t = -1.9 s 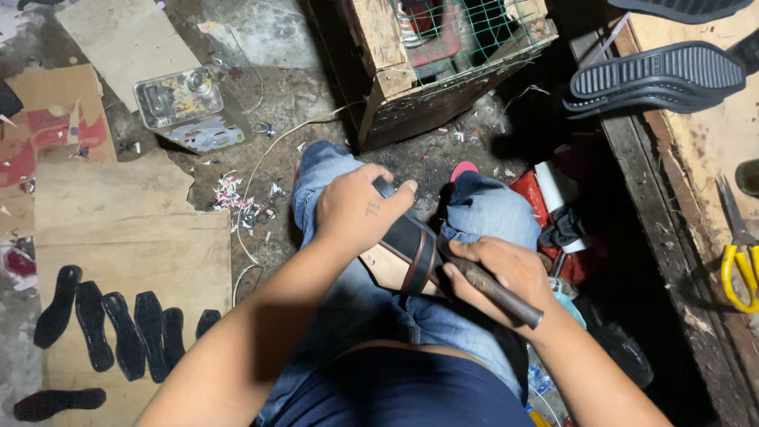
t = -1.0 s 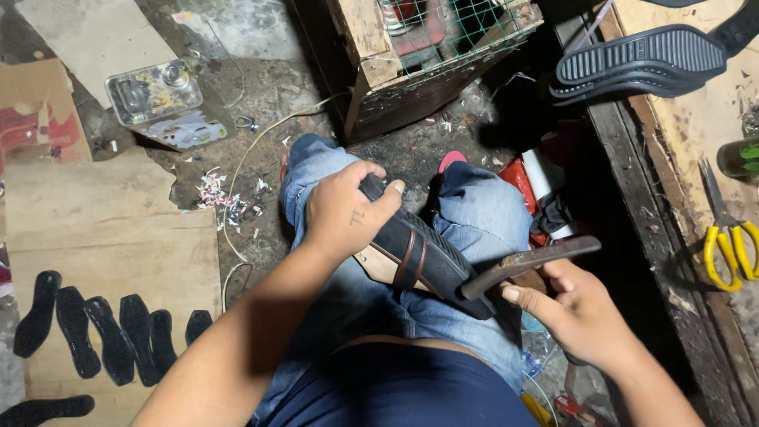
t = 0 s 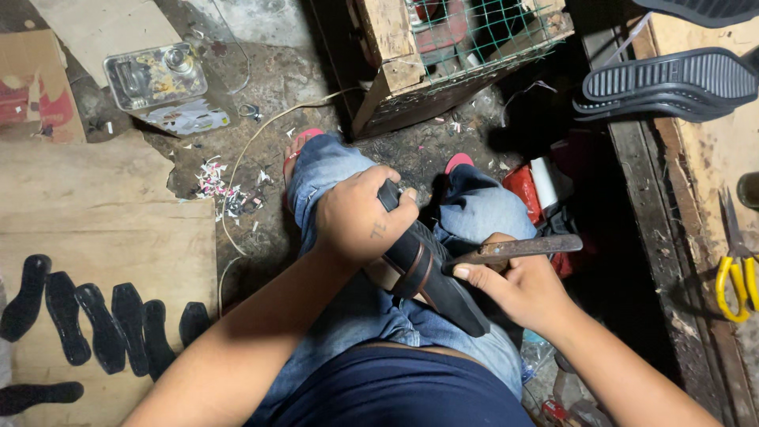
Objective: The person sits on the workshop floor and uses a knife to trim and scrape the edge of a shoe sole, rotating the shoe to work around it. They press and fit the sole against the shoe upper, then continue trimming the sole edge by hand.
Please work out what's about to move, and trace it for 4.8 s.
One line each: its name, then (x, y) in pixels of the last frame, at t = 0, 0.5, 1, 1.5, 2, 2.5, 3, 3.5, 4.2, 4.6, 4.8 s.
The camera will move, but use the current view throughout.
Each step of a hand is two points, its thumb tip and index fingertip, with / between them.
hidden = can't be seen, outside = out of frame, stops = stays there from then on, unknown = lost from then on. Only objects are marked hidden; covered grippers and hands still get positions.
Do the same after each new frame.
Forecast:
black shoe with brown-trimmed strap on wooden last: (417, 261) (413, 262) (369, 255) (374, 361) (380, 395) (373, 360) (380, 364) (386, 397) outside outside outside
cobbler's hammer with long metal head: (514, 249) (470, 218) (540, 252) (535, 385) (528, 353) (504, 386) (548, 311) (558, 301) (590, 356) (579, 383) (694, 370)
left hand: (410, 194)/(394, 178) (410, 189)/(394, 174) (375, 136)/(351, 129) (434, 230)/(379, 191) (447, 241)/(435, 208) (422, 211)/(390, 221) (420, 195)/(386, 212) (459, 263)/(426, 208) (458, 333)/(475, 214) (493, 352)/(500, 232) outside/(563, 280)
right hand: (463, 275)/(470, 274) (439, 256)/(457, 244) (529, 284)/(527, 246) (487, 385)/(511, 328) (502, 363)/(517, 306) (462, 372)/(494, 331) (486, 301)/(519, 256) (532, 318)/(503, 295) (533, 351)/(537, 327) (515, 348)/(545, 340) (580, 336)/(603, 327)

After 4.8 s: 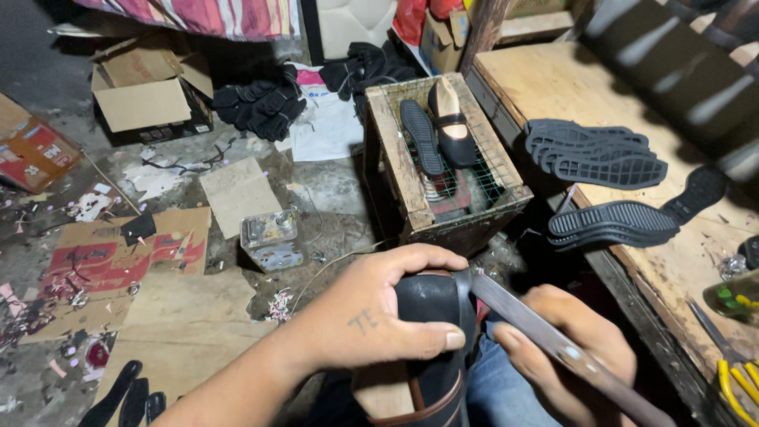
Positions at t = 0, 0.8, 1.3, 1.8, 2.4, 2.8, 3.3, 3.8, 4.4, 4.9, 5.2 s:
black shoe with brown-trimmed strap on wooden last: (421, 365) (394, 283) (413, 309) (412, 315) (402, 335) (406, 342) (397, 348) (385, 336) (387, 341) stops
cobbler's hammer with long metal head: (567, 352) (550, 369) (533, 370) (532, 367) (501, 401) (513, 403) (526, 401) (502, 409) (537, 402) (526, 399) (528, 385)
left hand: (451, 341)/(459, 276) (408, 296)/(412, 233) (427, 326)/(435, 271) (422, 342)/(437, 288) (416, 357)/(428, 305) (421, 364)/(432, 310) (411, 375)/(424, 321) (406, 372)/(422, 329) (407, 379)/(423, 329) (408, 391)/(426, 335) (411, 384)/(428, 332)
right hand: (503, 339)/(513, 331) (493, 361)/(505, 350) (479, 361)/(493, 345) (471, 358)/(493, 352) (473, 388)/(491, 372) (459, 386)/(501, 385) (466, 382)/(502, 383) (470, 407)/(473, 386) (484, 414)/(524, 404) (471, 403)/(510, 395) (473, 396)/(513, 383)

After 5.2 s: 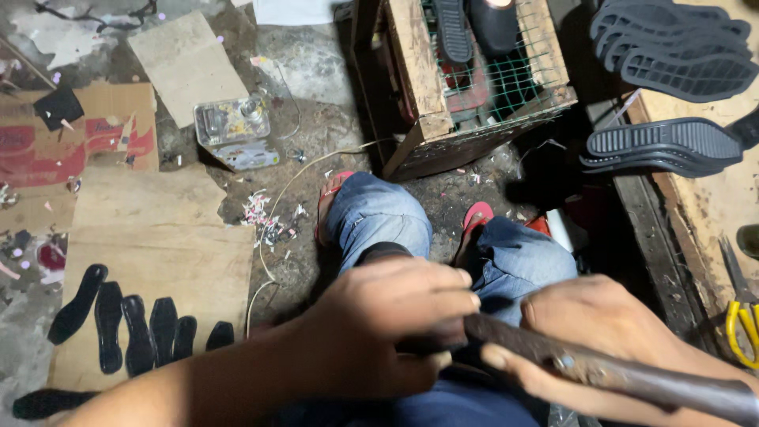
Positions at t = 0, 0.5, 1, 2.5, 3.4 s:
black shoe with brown-trimmed strap on wooden last: (409, 311) (415, 279) (411, 293) (387, 230) (400, 280)
cobbler's hammer with long metal head: (581, 365) (573, 346) (559, 343) (443, 305) (511, 275)
left hand: (436, 362)/(467, 305) (426, 309)/(455, 248) (427, 325)/(457, 270) (409, 230)/(413, 184) (407, 320)/(424, 243)
right hand: (507, 369)/(559, 358) (488, 328)/(539, 331) (483, 329)/(519, 325) (411, 278)/(437, 292) (467, 275)/(455, 244)

